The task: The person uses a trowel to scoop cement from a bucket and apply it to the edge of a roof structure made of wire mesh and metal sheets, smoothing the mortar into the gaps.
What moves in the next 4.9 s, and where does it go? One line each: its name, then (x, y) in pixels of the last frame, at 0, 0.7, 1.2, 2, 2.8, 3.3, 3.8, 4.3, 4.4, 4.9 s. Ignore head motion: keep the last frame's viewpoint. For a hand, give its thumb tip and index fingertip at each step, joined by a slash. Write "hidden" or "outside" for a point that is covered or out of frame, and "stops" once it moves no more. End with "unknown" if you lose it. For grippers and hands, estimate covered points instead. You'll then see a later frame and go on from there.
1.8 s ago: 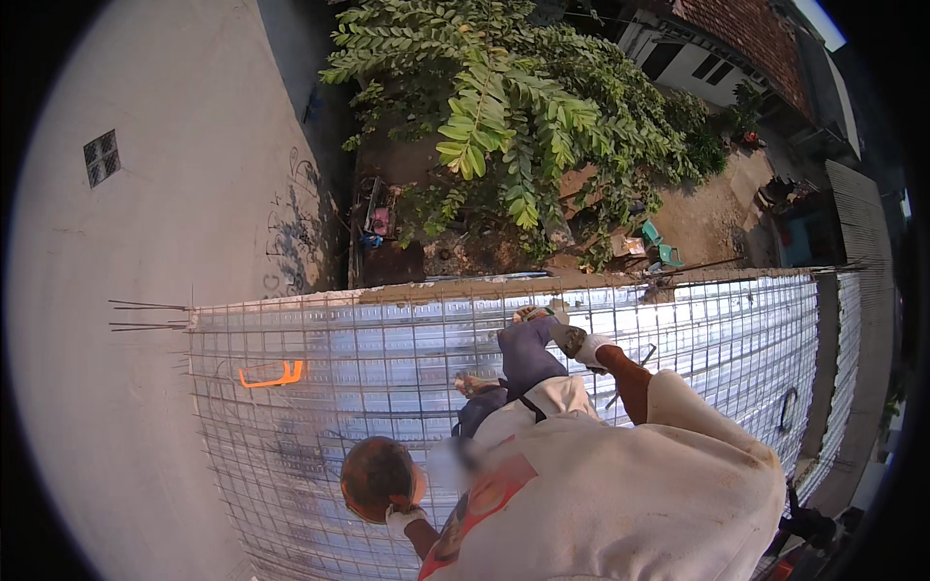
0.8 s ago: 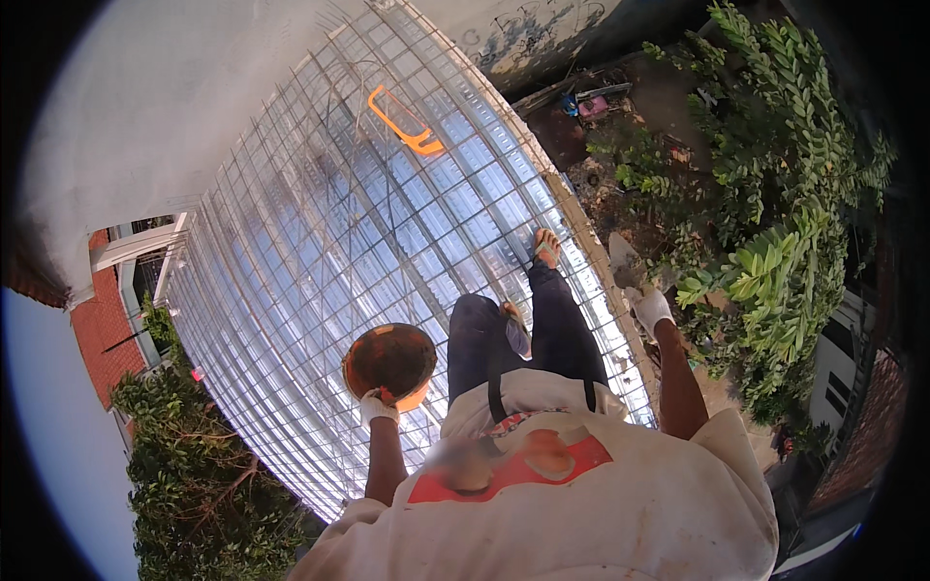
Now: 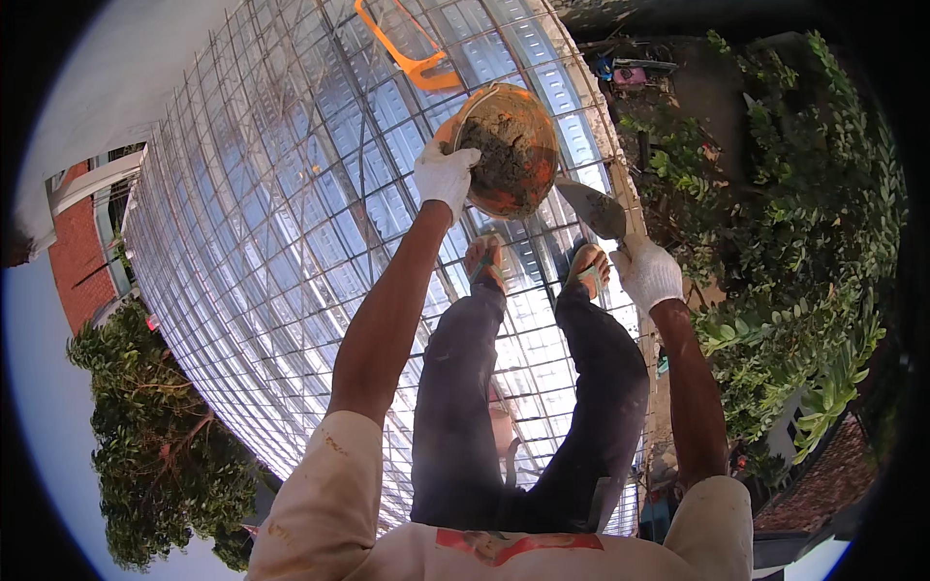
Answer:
orange mortar bucket: (498, 151) (544, 148) (547, 146) (533, 136) (504, 129) (501, 132) (494, 132) stops
metal trowel: (596, 212) (558, 150) (530, 183) (545, 154) (624, 151) (647, 149) (622, 158) (608, 149) (604, 134) (619, 191)
left hand: (475, 154)/(462, 149) (547, 124)/(525, 115) (545, 116)/(522, 110) (477, 101)/(477, 101) (443, 103)/(450, 102) (441, 107)/(450, 104) (436, 108)/(442, 107) (428, 110)/(434, 108) (432, 109)/(438, 107) (435, 110)/(440, 108)
right hand: (619, 254)/(630, 250) (577, 169)/(588, 166) (548, 192)/(557, 195) (567, 183)/(568, 191) (633, 189)/(641, 190) (656, 189)/(656, 182) (633, 175)/(635, 189) (633, 164)/(640, 165) (628, 149)/(634, 151) (641, 205)/(648, 212)

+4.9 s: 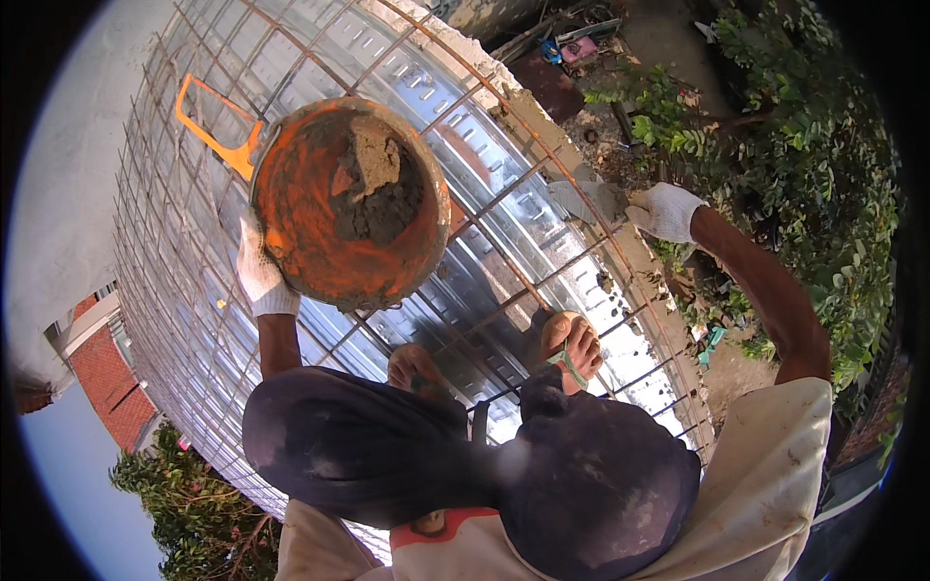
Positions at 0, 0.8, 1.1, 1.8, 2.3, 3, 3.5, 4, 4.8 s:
orange mortar bucket: (350, 203) (386, 202) (377, 213) (362, 225) (379, 221) (354, 199) (373, 192) (371, 195) (392, 218)
metal trowel: (591, 200) (441, 115) (390, 202) (412, 216) (419, 243) (512, 249) (460, 240) (440, 255) (466, 140)
left hand: (244, 217)/(266, 203) (315, 162)/(307, 171) (309, 181)/(306, 180) (298, 195)/(303, 194) (314, 202)/(306, 207) (235, 205)/(255, 182) (251, 192)/(271, 179) (248, 198)/(267, 184) (347, 198)/(332, 206)
right hand: (632, 211)/(645, 217) (501, 184)/(512, 171) (453, 226)/(462, 216) (493, 229)/(498, 217) (493, 271)/(500, 258) (563, 318)/(545, 306) (516, 318)/(510, 301) (502, 322)/(497, 302) (526, 196)/(527, 183)

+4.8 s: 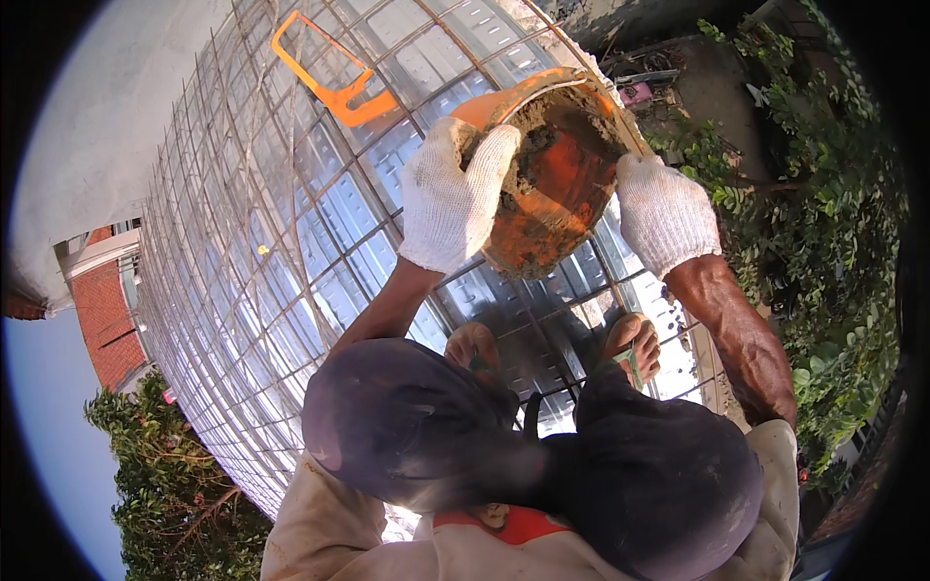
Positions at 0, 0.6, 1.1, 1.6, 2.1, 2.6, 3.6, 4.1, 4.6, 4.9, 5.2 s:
orange mortar bucket: (542, 171) (519, 170) (520, 168) (530, 187) (513, 161) (500, 160) (466, 166) (462, 169) (455, 170) (451, 170) (423, 175)
metal trowel: (599, 131) (507, 208) (531, 179) (535, 209) (510, 207) (622, 140) (638, 121) (637, 140) (612, 114) (640, 183) (655, 139)
left hand: (509, 138)/(476, 147) (465, 139)/(444, 150) (468, 152)/(447, 160) (488, 176)/(475, 175) (432, 134)/(432, 151) (395, 136)/(403, 149) (355, 171)/(371, 159) (352, 171)/(372, 160) (350, 170)/(368, 161) (345, 166)/(362, 158) (336, 177)/(344, 163)
right hand: (641, 191)/(642, 181) (559, 255)/(573, 243) (596, 230)/(595, 216) (587, 243)/(598, 232) (543, 259)/(561, 257) (659, 233)/(646, 226) (673, 148)/(679, 157) (676, 162)/(689, 165) (643, 131)/(655, 135) (680, 199)/(692, 204) (691, 160)/(692, 168)

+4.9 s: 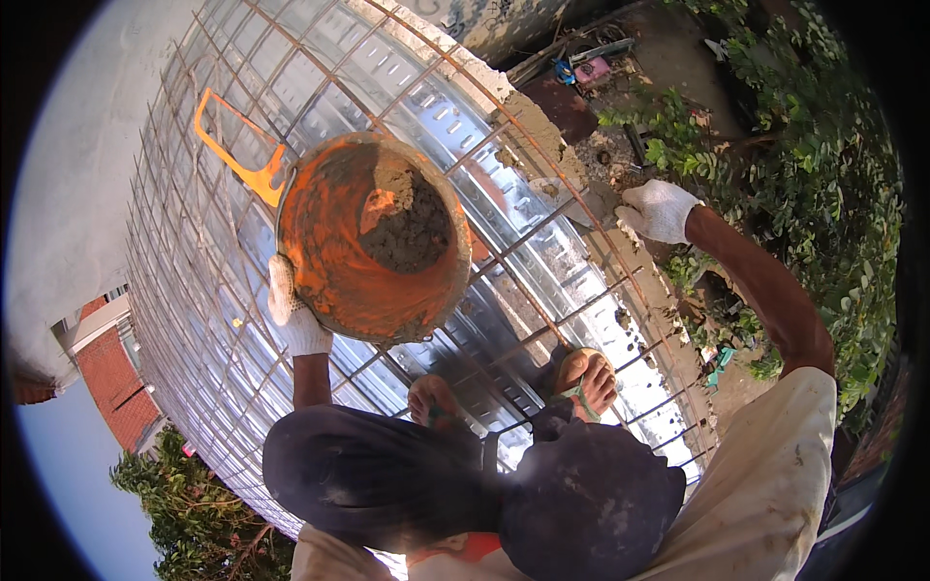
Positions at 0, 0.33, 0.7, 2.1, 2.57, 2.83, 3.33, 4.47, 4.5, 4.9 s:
orange mortar bucket: (373, 238) (353, 244) (340, 249) (358, 198) (350, 207) (350, 204) (336, 227) (310, 188) (304, 191) (273, 220)
metal trowel: (578, 200) (588, 149) (578, 190) (374, 127) (409, 124) (427, 105) (416, 140) (325, 215) (322, 210) (418, 24)
left hand: (273, 264)/(289, 247) (270, 272)/(277, 250) (261, 272)/(270, 252) (289, 153)/(302, 152) (290, 170)/(305, 163) (304, 161)/(313, 155) (304, 204)/(310, 204) (238, 211)/(260, 205) (234, 215)/(254, 209) (197, 248)/(217, 236)
right hand: (624, 211)/(640, 212) (631, 166)/(637, 171) (616, 197)/(623, 201) (439, 168)/(435, 149) (461, 183)/(466, 159) (479, 170)/(473, 151) (464, 189)/(470, 172) (385, 259)/(407, 257) (382, 257)/(405, 255) (476, 95)/(478, 100)

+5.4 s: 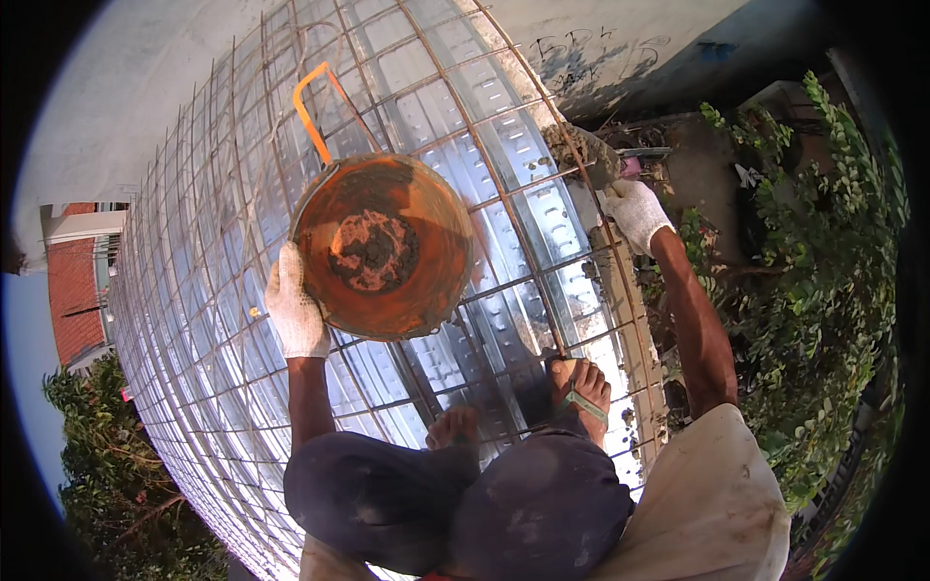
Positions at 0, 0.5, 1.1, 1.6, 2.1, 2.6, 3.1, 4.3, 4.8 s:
orange mortar bucket: (382, 247) (387, 244) (383, 246) (378, 247) (392, 244) (399, 249) (397, 250) (420, 261) (416, 258)
metal trowel: (587, 155) (592, 168) (584, 174) (581, 185) (655, 226) (442, 228) (410, 263) (437, 248) (417, 288)
left hand: (283, 248)/(305, 248) (288, 237)/(304, 234) (282, 246)/(296, 238) (280, 241)/(293, 234) (301, 236)/(316, 241) (331, 223)/(332, 229) (338, 204)/(338, 212) (382, 235)/(369, 246) (368, 233)/(363, 243)
right hand: (608, 197)/(613, 202) (616, 207)/(618, 206) (619, 184)/(633, 184) (614, 195)/(629, 203) (678, 257)/(682, 261) (493, 277)/(484, 255) (484, 276)/(469, 256) (497, 262)/(497, 255) (455, 327)/(470, 318)

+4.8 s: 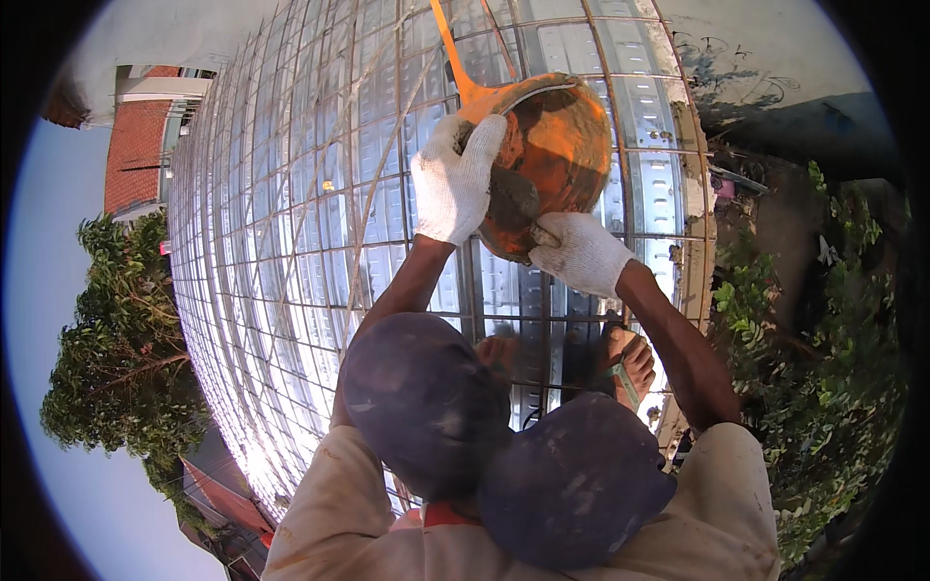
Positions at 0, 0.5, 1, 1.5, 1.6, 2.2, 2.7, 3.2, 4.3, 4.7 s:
orange mortar bucket: (532, 166) (521, 148) (527, 144) (517, 142) (523, 139) (519, 139) (493, 159) (525, 207) (657, 381) (475, 470)
metal trowel: (514, 200) (601, 169) (730, 105) (703, 119) (701, 119) (730, 184) (601, 179) hidden (521, 262) hidden
left hand: (494, 123)/(481, 134) (446, 102)/(450, 113) (444, 93)/(447, 105) (436, 87)/(437, 102) (440, 85)/(442, 100) (445, 87)/(444, 107) (403, 152)/(421, 159) (417, 192)/(450, 195) outside/(444, 580) (429, 564)/(426, 554)
right hand: (540, 252)/(556, 249) (626, 247)/(622, 252) (719, 142)/(721, 154) (722, 147)/(720, 165) (711, 141)/(716, 155) (751, 215)/(757, 231) (620, 222)/(629, 209) (604, 240)/(603, 251) (736, 446)/(735, 453) (483, 525)/(514, 521)

